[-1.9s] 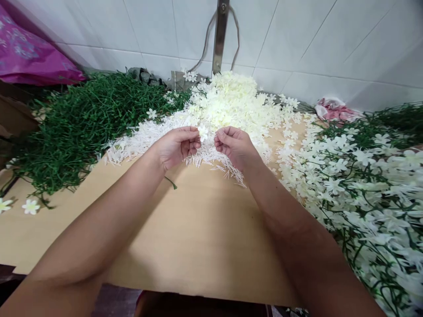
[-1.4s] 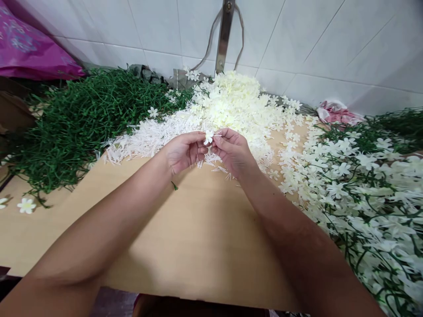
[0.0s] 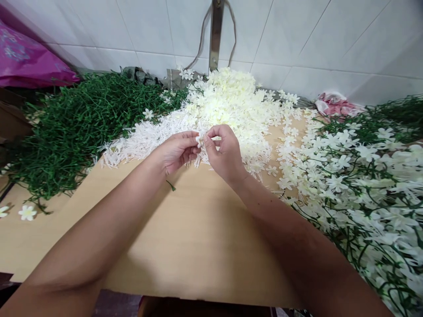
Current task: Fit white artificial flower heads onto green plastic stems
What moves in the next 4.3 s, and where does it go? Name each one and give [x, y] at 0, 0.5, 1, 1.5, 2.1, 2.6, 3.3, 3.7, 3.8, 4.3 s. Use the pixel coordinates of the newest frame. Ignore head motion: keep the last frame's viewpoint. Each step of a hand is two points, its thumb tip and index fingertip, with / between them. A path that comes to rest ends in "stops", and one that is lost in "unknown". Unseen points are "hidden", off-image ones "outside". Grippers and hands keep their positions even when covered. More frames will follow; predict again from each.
white artificial flower head: [200, 141] [201, 134] [201, 143] [200, 139] [205, 141] [201, 150] [197, 156] [196, 160] [196, 160] [198, 163]
forked green plastic stem: [171, 185] [171, 185] [171, 185] [171, 185] [170, 188] [182, 162] [178, 170] [177, 171] [177, 171] [172, 175]
left hand: [203, 143]/[198, 139] [199, 137]/[196, 134] [204, 142]/[198, 139] [204, 140]/[197, 143] [167, 185]/[172, 188] [197, 151]/[192, 153] [200, 157]/[193, 161] [201, 161]/[193, 163] [200, 162]/[194, 164] [197, 166]/[193, 166]
right hand: [205, 137]/[208, 139] [208, 136]/[211, 140] [206, 140]/[206, 145] [199, 142]/[201, 142] [197, 143]/[204, 146] [196, 145]/[205, 147] [194, 153]/[206, 155] [190, 161]/[203, 159] [190, 162]/[202, 159] [192, 168]/[202, 163]

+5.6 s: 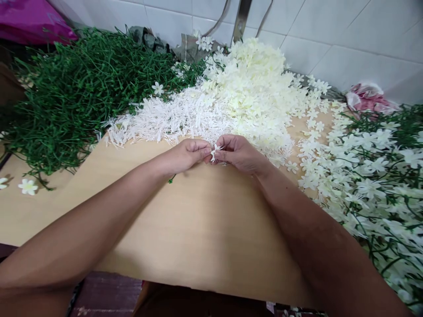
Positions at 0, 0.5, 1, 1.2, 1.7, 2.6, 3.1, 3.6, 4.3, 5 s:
white artificial flower head: [215, 151] [212, 156] [247, 160] [287, 246] stops
forked green plastic stem: [177, 173] [180, 178] [216, 180] [236, 215] [236, 215] [236, 215] [236, 215] [236, 215] [236, 215] [239, 218]
white artificial flower head: hidden hidden hidden hidden hidden hidden hidden [235, 121] [235, 126] [247, 126]
left hand: [220, 153]/[208, 162] [222, 151]/[205, 163] [219, 161]/[217, 167] [213, 168]/[213, 172] [209, 148]/[212, 152] [217, 120]/[215, 123] [223, 130]/[223, 126] [233, 120]/[230, 121] [235, 127]/[234, 120] [228, 222]/[225, 230]
right hand: [212, 157]/[217, 152] [203, 163]/[217, 154] [251, 169]/[247, 161] [252, 159]/[247, 155] [240, 131]/[235, 131] [221, 122]/[221, 125] [249, 114]/[250, 114] [241, 116]/[249, 118] [240, 125]/[242, 125] [245, 119]/[253, 121]

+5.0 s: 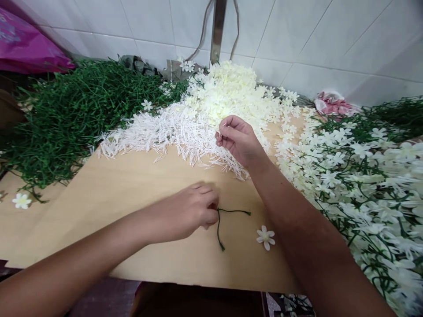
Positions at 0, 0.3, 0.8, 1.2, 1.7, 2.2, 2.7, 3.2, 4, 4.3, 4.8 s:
forked green plastic stem: [220, 215] [236, 230] [198, 144] [192, 151] [192, 154] [192, 155] [194, 155] [196, 156] [198, 156] [198, 157] [198, 153]
white artificial flower head: [219, 133] [224, 129] [213, 135] [206, 138] [204, 141] [202, 141] [202, 147] [202, 151] [203, 150] [203, 150] [201, 145]
left hand: [210, 219]/[208, 227] [230, 236]/[231, 238] [198, 140]/[200, 139] [199, 138]/[196, 143] [199, 138]/[197, 147] [201, 138]/[199, 148] [201, 142]/[195, 152] [200, 144]/[193, 156] [200, 146]/[197, 156] [198, 148]/[196, 155] [201, 140]/[195, 151]
right hand: [216, 128]/[224, 128] [223, 121]/[231, 124] [212, 132]/[219, 135] [205, 138]/[211, 139] [201, 138]/[209, 141] [200, 138]/[207, 142] [200, 146]/[206, 148] [201, 150]/[205, 151] [193, 151]/[204, 151] [193, 152]/[204, 150] [200, 147]/[205, 145]

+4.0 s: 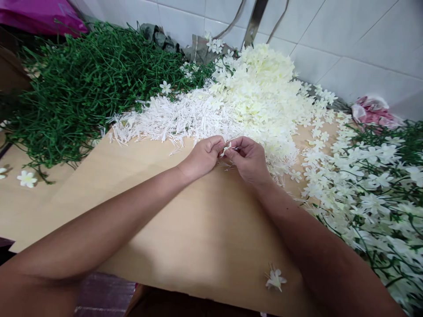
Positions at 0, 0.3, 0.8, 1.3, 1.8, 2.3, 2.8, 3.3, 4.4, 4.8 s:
white artificial flower head: [276, 279] [276, 279] [276, 279] [276, 279] [276, 279] [276, 279] [246, 203] [222, 142] [227, 148] [249, 141]
forked green plastic stem: [221, 155] [221, 156] [221, 151] hidden hidden hidden [190, 189] [190, 189] [190, 189] [187, 185]
white artificial flower head: [227, 148] [226, 148] [226, 142] [226, 150] [231, 137] [216, 181] [196, 196] stops
left hand: [225, 143]/[221, 155] [222, 145]/[219, 153] [227, 137]/[219, 149] [232, 144]/[220, 155] [231, 132]/[223, 145] [216, 173]/[209, 170] [287, 295]/[288, 290] [224, 129]/[236, 133] [227, 151]/[240, 121] [204, 166]/[204, 164]
right hand: [220, 150]/[229, 150] [218, 150]/[229, 149] [231, 147]/[233, 143] [224, 153]/[234, 150] [231, 149]/[240, 143] [234, 160]/[233, 163] [256, 134]/[258, 132] [252, 133]/[254, 131] [232, 145]/[233, 149] [247, 145]/[250, 143]

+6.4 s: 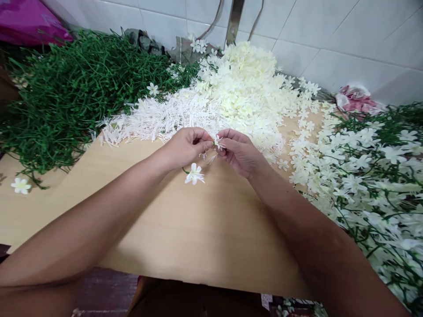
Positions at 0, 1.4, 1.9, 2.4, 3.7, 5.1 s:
white artificial flower head: [217, 143] [222, 138] [221, 142] [217, 147] [219, 145] [236, 130]
forked green plastic stem: [186, 166] [195, 166] [190, 166] [187, 168] [188, 166] [198, 142]
white artificial flower head: [194, 174] [212, 176] [201, 184] [195, 185] [199, 179] [213, 173]
left hand: [213, 145]/[212, 147] [213, 138]/[213, 150] [225, 139]/[203, 154] [225, 144]/[201, 156] [216, 140]/[210, 151] [211, 117]/[213, 141]
right hand: [216, 142]/[220, 137] [222, 139]/[226, 138] [220, 142]/[224, 143] [216, 146]/[221, 146] [217, 143]/[223, 143] [243, 132]/[250, 125]

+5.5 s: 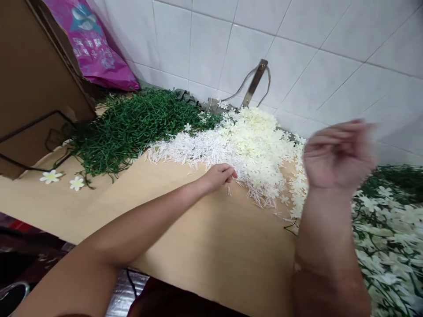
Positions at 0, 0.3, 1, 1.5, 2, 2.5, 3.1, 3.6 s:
forked green plastic stem: hidden hidden hidden [230, 175] [229, 204] [213, 192] [215, 207] [211, 203]
left hand: [233, 169]/[235, 177] [237, 179]/[237, 188] [237, 175]/[239, 181] [229, 174]/[226, 171] [232, 173]/[230, 179] [223, 176]/[220, 179] [228, 197]/[227, 199] [226, 192]/[225, 196]
right hand: [323, 124]/[338, 121] [206, 128]/[203, 128] [216, 127]/[211, 114] [235, 177]/[224, 166] [228, 204]/[224, 207] [236, 182]/[231, 180] [237, 168]/[250, 162] [238, 162]/[240, 154]

